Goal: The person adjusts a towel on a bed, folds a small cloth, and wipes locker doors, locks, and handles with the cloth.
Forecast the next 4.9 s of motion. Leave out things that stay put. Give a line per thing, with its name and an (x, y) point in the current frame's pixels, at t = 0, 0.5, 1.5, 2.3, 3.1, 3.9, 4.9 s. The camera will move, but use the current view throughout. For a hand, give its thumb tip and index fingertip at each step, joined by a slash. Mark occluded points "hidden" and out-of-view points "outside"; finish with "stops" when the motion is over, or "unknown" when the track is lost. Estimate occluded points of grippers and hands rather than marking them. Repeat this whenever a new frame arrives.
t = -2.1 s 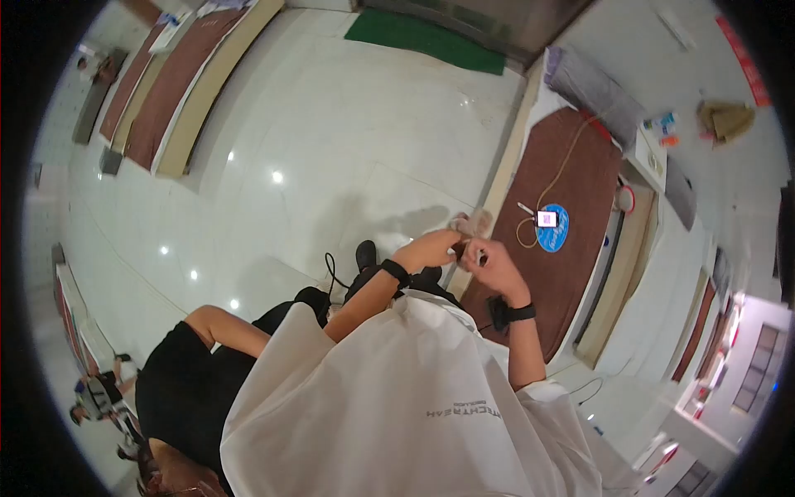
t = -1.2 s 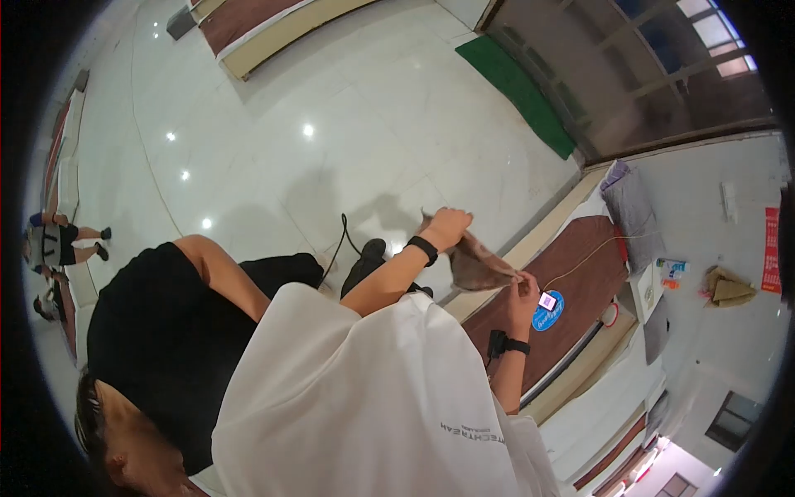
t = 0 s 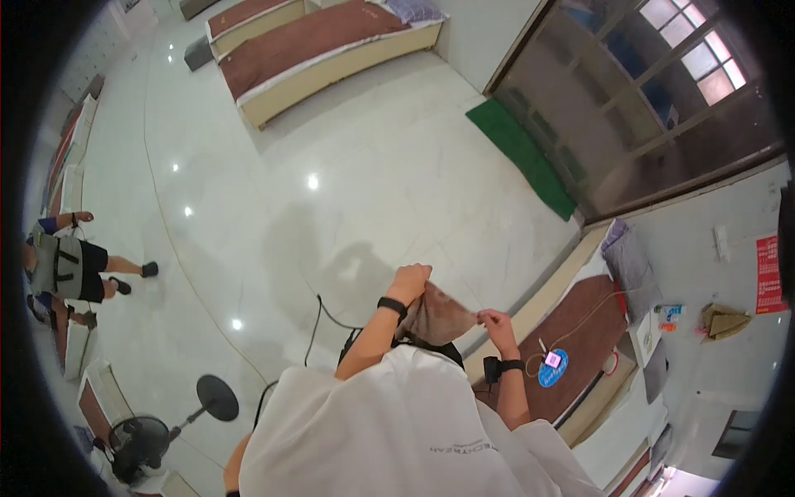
small brown cloth: (439, 316) (399, 224) (173, 82) (149, 49) (193, 8) outside outside
left hand: (421, 283)/(424, 278) (372, 209)/(376, 208) (164, 73)/(162, 70) (153, 49)/(155, 45) (183, 0)/(183, 0) outside outside
right hand: (483, 317)/(478, 319) (423, 212)/(431, 221) (199, 40)/(198, 39) (174, 33)/(176, 27) (195, 5)/(196, 3) outside outside

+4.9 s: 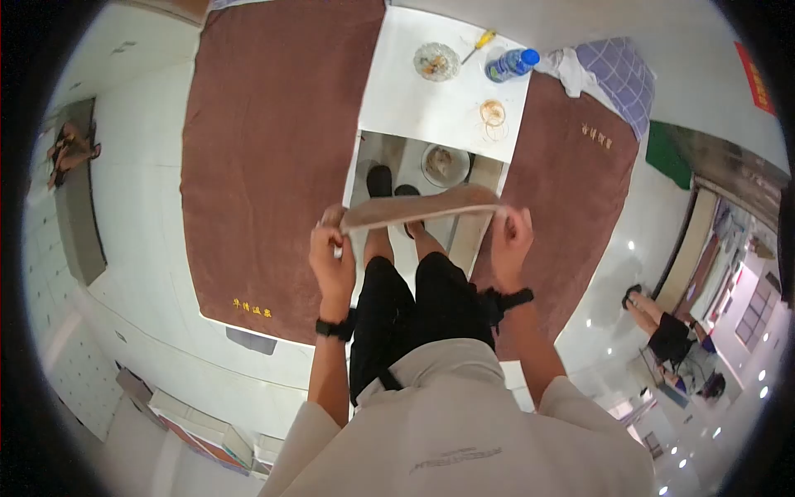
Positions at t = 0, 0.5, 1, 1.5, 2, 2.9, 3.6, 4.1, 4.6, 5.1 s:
small brown cloth: (420, 209) (432, 129) (404, 192) (360, 319) (469, 156) (436, 114) stops
brown bed towel with yellow lettering: (271, 162) (271, 162) (271, 162) (271, 162) (271, 162) (271, 162) (273, 282) (254, 301) (216, 351) (246, 253)
left hand: (341, 239)/(339, 240) (403, 129)/(403, 124) (380, 238)/(374, 237) (326, 361)/(321, 356) (318, 431)/(318, 423) (313, 378)/(316, 378) (287, 335)/(286, 336) (266, 343)/(271, 339) (222, 362)/(225, 352) (285, 361)/(288, 364)
right hand: (499, 217)/(501, 209) (460, 146)/(463, 134) (452, 231)/(447, 216) (377, 333)/(373, 320) (416, 300)/(433, 270) (377, 236)/(373, 221) (311, 337)/(325, 332) (300, 335)/(299, 336) (245, 365)/(246, 357) (317, 360)/(319, 356)

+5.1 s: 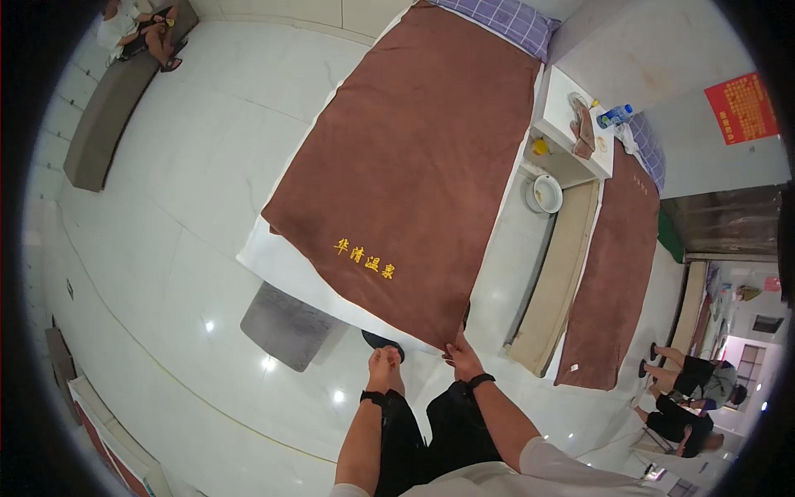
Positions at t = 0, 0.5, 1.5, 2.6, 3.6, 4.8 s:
small brown cloth: (581, 129) (581, 129) (581, 129) (584, 128) (534, 418) (258, 412)
brown bed towel with yellow lettering: (416, 168) (411, 187) (419, 157) stops
left hand: (385, 347)/(391, 352) (364, 287)/(366, 284) (316, 359)/(317, 358) (575, 318)/(565, 319) (538, 446)/(530, 438) (244, 434)/(241, 429)
right hand: (445, 345)/(444, 343) (451, 347)/(448, 348) (420, 370)/(420, 368) (590, 151)/(592, 145) (573, 423)/(566, 420) (273, 397)/(271, 391)

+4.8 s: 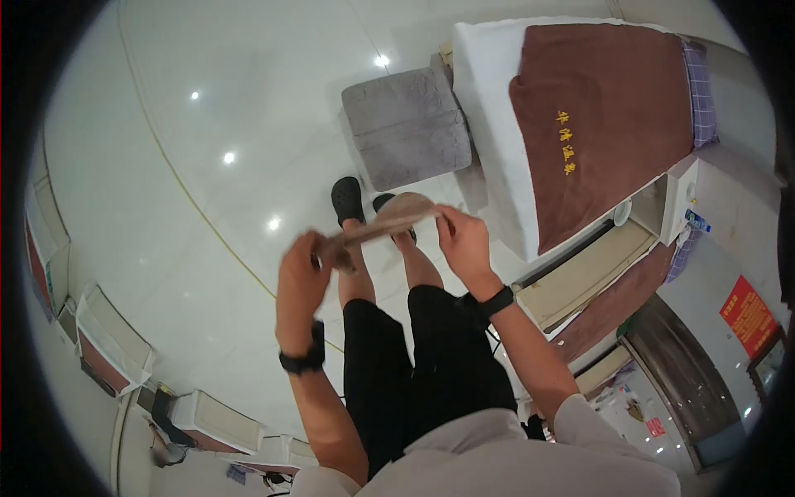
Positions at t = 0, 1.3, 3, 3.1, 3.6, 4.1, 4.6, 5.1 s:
small brown cloth: (379, 227) (366, 127) (234, 21) (254, 11) outside hidden hidden hidden
gray cube stool: (406, 127) (395, 118) (280, 85) (297, 75) outside hidden hidden hidden
left hand: (326, 259)/(322, 246) (361, 158)/(363, 143) (249, 111)/(253, 112) (257, 106)/(263, 107) (276, 13)/(257, 20) unknown
right hand: (442, 220)/(437, 208) (397, 144)/(399, 116) (270, 118)/(274, 106) (279, 110)/(283, 101) (298, 19)/(290, 3) unknown

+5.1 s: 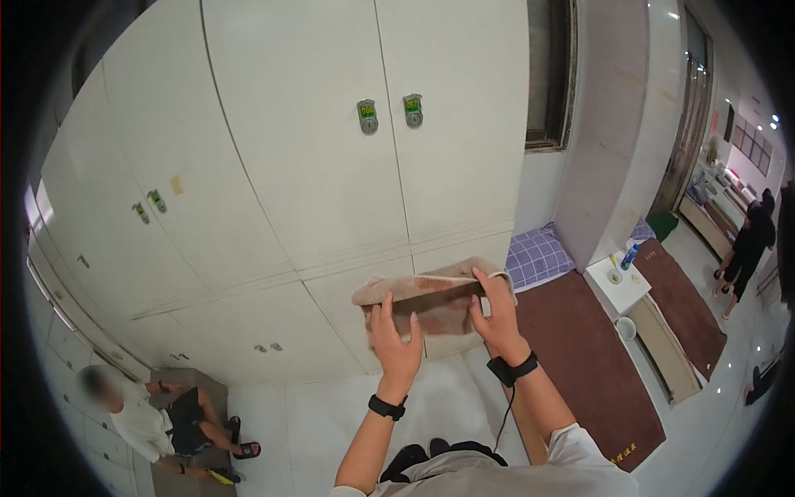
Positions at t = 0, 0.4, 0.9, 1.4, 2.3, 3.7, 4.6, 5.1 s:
small brown cloth: (429, 298) (418, 210) (368, 162) (402, 122) (523, 177) (590, 253) (553, 304) (564, 298)
cream locker door: (455, 112) (455, 112) (455, 112) (485, 88) (577, 116) (582, 217) (575, 241) (579, 222)
left hand: (412, 318)/(389, 296) (412, 227)/(393, 201) (366, 165)/(338, 145) (410, 164)/(390, 136) (515, 222)/(511, 184) (575, 284)/(583, 258) (541, 321)/(548, 297) (552, 315)/(560, 296)
right hand: (476, 299)/(477, 269) (437, 227)/(449, 198) (382, 180)/(392, 151) (404, 102)/(404, 88) (527, 138)/(539, 126) (598, 253)/(602, 245) (563, 307)/(572, 303) (575, 302)/(586, 298)

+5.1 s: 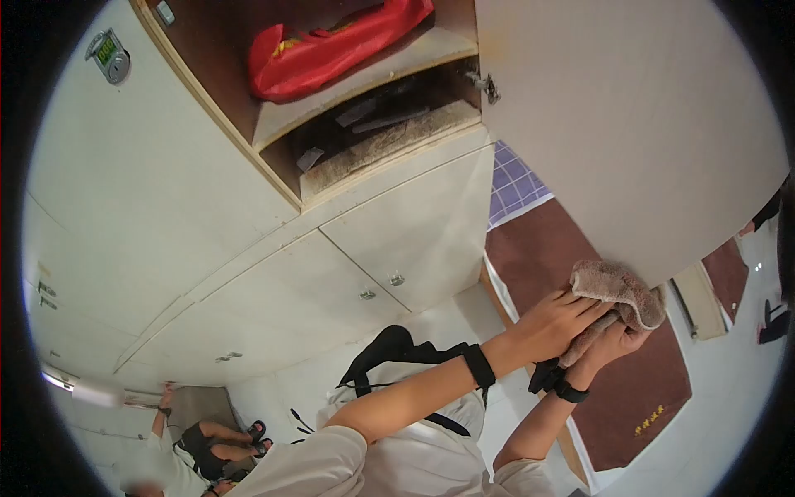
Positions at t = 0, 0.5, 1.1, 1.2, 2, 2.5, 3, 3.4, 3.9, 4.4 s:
small brown cloth: (615, 294) (699, 229) (298, 153) (186, 136) (98, 48) (109, 28) (138, 56) (197, 148) (83, 161) (128, 154)
cream locker door: (627, 124) (634, 25) hidden hidden hidden hidden hidden hidden hidden hidden
left hand: (590, 333)/(610, 298) (677, 299)/(693, 253) (268, 274)/(248, 121) (157, 187)/(144, 111) unknown
right hand: (633, 301)/(651, 290) (726, 230)/(732, 214) (318, 264)/(414, 152) (239, 216)/(244, 125) unknown

